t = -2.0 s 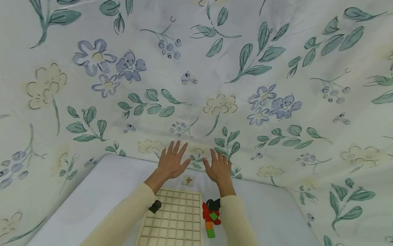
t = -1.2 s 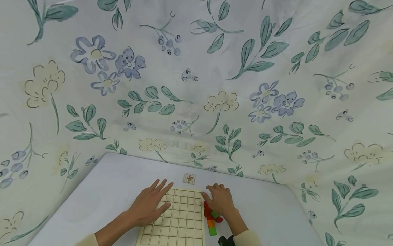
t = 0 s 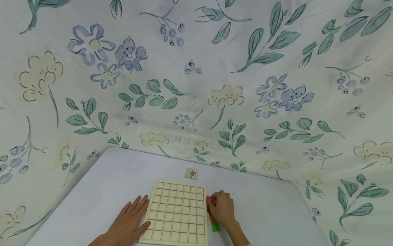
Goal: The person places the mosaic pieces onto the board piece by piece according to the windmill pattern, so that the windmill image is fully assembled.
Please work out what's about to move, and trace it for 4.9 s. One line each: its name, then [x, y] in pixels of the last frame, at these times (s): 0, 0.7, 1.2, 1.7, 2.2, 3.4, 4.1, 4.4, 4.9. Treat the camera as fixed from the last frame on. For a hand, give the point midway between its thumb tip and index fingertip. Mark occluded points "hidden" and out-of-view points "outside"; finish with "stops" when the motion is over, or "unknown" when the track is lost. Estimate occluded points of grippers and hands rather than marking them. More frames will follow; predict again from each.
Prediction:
red quarter-circle mosaic piece: [209, 199] [206, 195] [187, 193] [180, 194] stops
right hand: [205, 201] [202, 195] [183, 191] [176, 193] [177, 193] [204, 200] [211, 207] stops

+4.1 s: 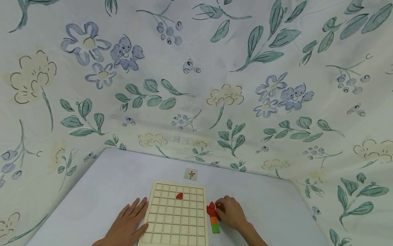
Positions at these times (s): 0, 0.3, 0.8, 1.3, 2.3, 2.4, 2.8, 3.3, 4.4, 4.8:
red quarter-circle mosaic piece: hidden [217, 206] [219, 208] [218, 203] [196, 199] [192, 200] [181, 203] stops
right hand: [211, 208] [211, 208] [213, 210] [211, 204] [191, 200] [188, 201] [177, 203] [175, 202] [175, 203] [182, 203]

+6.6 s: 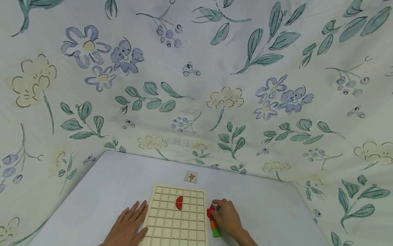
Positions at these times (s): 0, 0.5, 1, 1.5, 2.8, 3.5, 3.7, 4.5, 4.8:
red quarter-circle mosaic piece: [212, 208] [214, 207] [210, 203] [201, 202] [186, 206] stops
right hand: [208, 209] [207, 210] [203, 204] [195, 203] [181, 203] [181, 207] [183, 208] [194, 212] [199, 214]

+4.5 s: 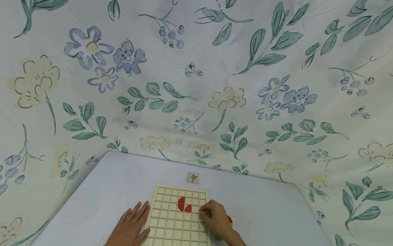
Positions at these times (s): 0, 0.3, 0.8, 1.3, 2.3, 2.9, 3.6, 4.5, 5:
red quarter-circle mosaic piece: hidden hidden [211, 215] [212, 215] [209, 206] [206, 205] [197, 207] stops
right hand: [196, 213] [201, 215] [207, 219] [207, 219] [205, 207] [199, 206] [191, 207] [190, 210] [191, 210]

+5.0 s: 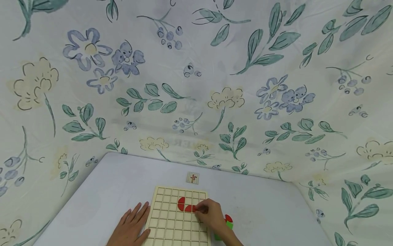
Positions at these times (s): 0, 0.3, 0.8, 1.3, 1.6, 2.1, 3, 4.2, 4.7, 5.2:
red quarter-circle mosaic piece: hidden hidden hidden [220, 218] [220, 220] [219, 221] [218, 222] [215, 224] [215, 225] [211, 216]
right hand: [191, 211] [194, 212] [202, 215] [209, 219] [210, 221] [212, 219] [211, 224] [211, 224] [211, 225] [206, 218]

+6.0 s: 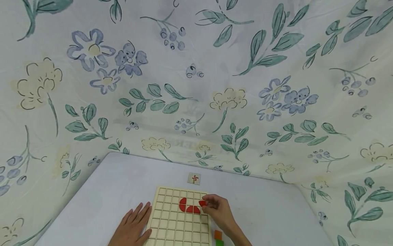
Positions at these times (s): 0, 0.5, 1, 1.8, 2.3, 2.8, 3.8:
red quarter-circle mosaic piece: [203, 203] [191, 212] [183, 217] [182, 216] [182, 215] [186, 215] [183, 216]
right hand: [198, 204] [188, 209] [181, 215] [178, 217] [175, 217] [180, 213] [175, 217]

